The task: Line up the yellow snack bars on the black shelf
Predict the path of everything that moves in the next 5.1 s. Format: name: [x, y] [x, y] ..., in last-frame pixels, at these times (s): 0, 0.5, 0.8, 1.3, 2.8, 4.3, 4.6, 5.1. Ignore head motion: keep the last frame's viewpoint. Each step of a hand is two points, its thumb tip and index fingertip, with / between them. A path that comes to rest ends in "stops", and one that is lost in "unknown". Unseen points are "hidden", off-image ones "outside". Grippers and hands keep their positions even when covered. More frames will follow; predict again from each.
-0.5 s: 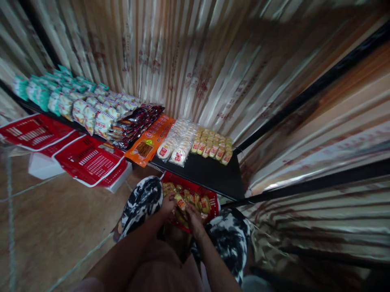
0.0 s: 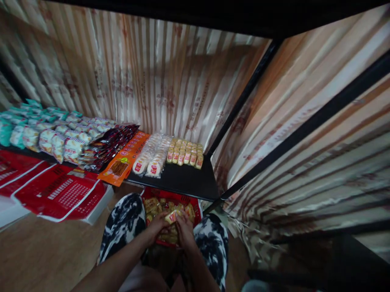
yellow wrapped snack bar: [172, 217] [190, 192] [198, 184] [208, 160] [206, 151] stops
left hand: [171, 225]/[170, 216] [188, 200]/[188, 196] [194, 186]/[194, 178] [207, 161]/[209, 153] [203, 148]/[208, 149] [205, 150]/[209, 150] [208, 150]/[212, 150] [209, 173]/[215, 173]
right hand: [177, 214]/[177, 209] [191, 197]/[194, 188] [199, 188]/[200, 180] [210, 163]/[214, 160] [209, 155]/[209, 153] [211, 156]/[210, 152] [211, 157]/[211, 153] [209, 171]/[209, 168]

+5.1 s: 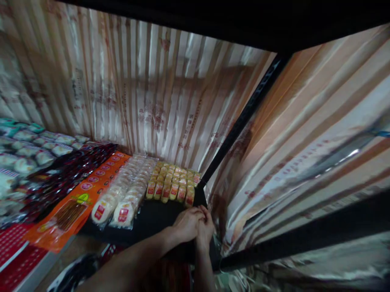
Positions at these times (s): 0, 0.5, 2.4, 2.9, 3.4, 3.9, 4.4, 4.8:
yellow wrapped snack bar: hidden hidden hidden hidden hidden hidden outside [172, 257]
left hand: [199, 223]/[207, 221] outside [124, 291]/[131, 289] outside unknown
right hand: [199, 214]/[200, 207] [167, 276]/[165, 263] outside/[138, 282] outside outside outside outside/[152, 290] [176, 253]/[183, 234]

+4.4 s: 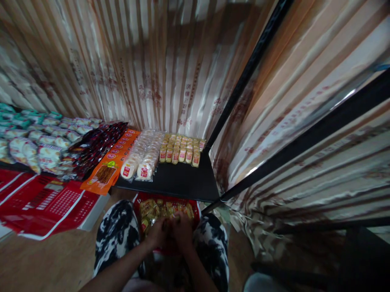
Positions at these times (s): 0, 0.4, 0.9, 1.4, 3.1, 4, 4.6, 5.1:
yellow wrapped snack bar: [171, 221] [186, 192] [201, 171] [209, 156] hidden [202, 149] stops
left hand: [168, 226]/[172, 220] [185, 198]/[186, 189] [200, 174]/[200, 168] [206, 157]/[209, 148] unknown
right hand: [176, 218]/[174, 215] [189, 190]/[193, 180] [201, 177]/[204, 173] [210, 161]/[214, 158] [206, 156]/[203, 154] [204, 170]/[205, 165] [183, 204]/[179, 198] [163, 234]/[158, 228]

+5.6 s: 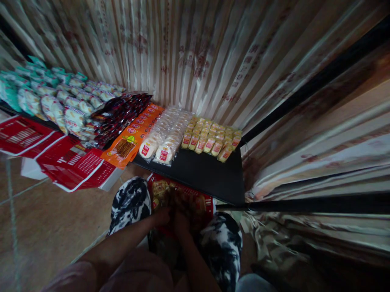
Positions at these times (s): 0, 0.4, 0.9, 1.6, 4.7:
yellow wrapped snack bar: hidden hidden [175, 201] [200, 198] [229, 153]
left hand: [170, 219]/[175, 217] [171, 209]/[176, 206] [171, 203]/[174, 194] [199, 206]/[194, 200] [227, 162]/[227, 155]
right hand: [176, 218]/[174, 213] [174, 208]/[172, 203] [182, 209]/[181, 203] [208, 198]/[209, 190] [234, 157]/[235, 154]

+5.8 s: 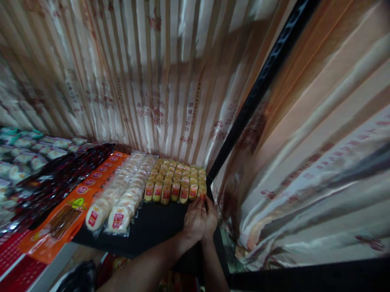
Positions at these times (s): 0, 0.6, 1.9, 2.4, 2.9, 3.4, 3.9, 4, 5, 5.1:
left hand: [206, 208]/[207, 198] [170, 236]/[179, 226] [81, 276]/[99, 264] [92, 251]/[106, 245] [65, 262]/[81, 254] [76, 276]/[93, 266] [68, 253]/[84, 244] [74, 244]/[89, 235] [92, 229]/[95, 211] [94, 227]/[93, 209]
right hand: [203, 205]/[204, 197] [189, 214]/[190, 203] [127, 264]/[130, 246] [133, 270]/[137, 251] [116, 281]/[118, 264] [129, 287]/[132, 268] [109, 266]/[116, 249] [114, 256]/[120, 242] [124, 211]/[133, 201] [126, 207]/[135, 198]

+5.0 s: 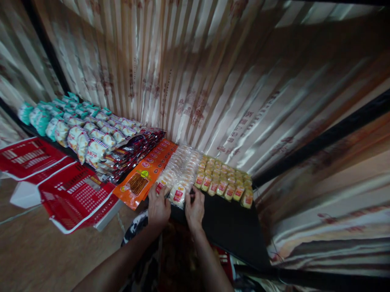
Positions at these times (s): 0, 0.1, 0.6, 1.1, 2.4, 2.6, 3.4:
left hand: [165, 199]/[165, 186] [166, 197]/[164, 184] [167, 193]/[166, 182] [165, 193]/[166, 181] [173, 205]/[178, 202] [175, 207]/[180, 205] [176, 204]/[179, 200]

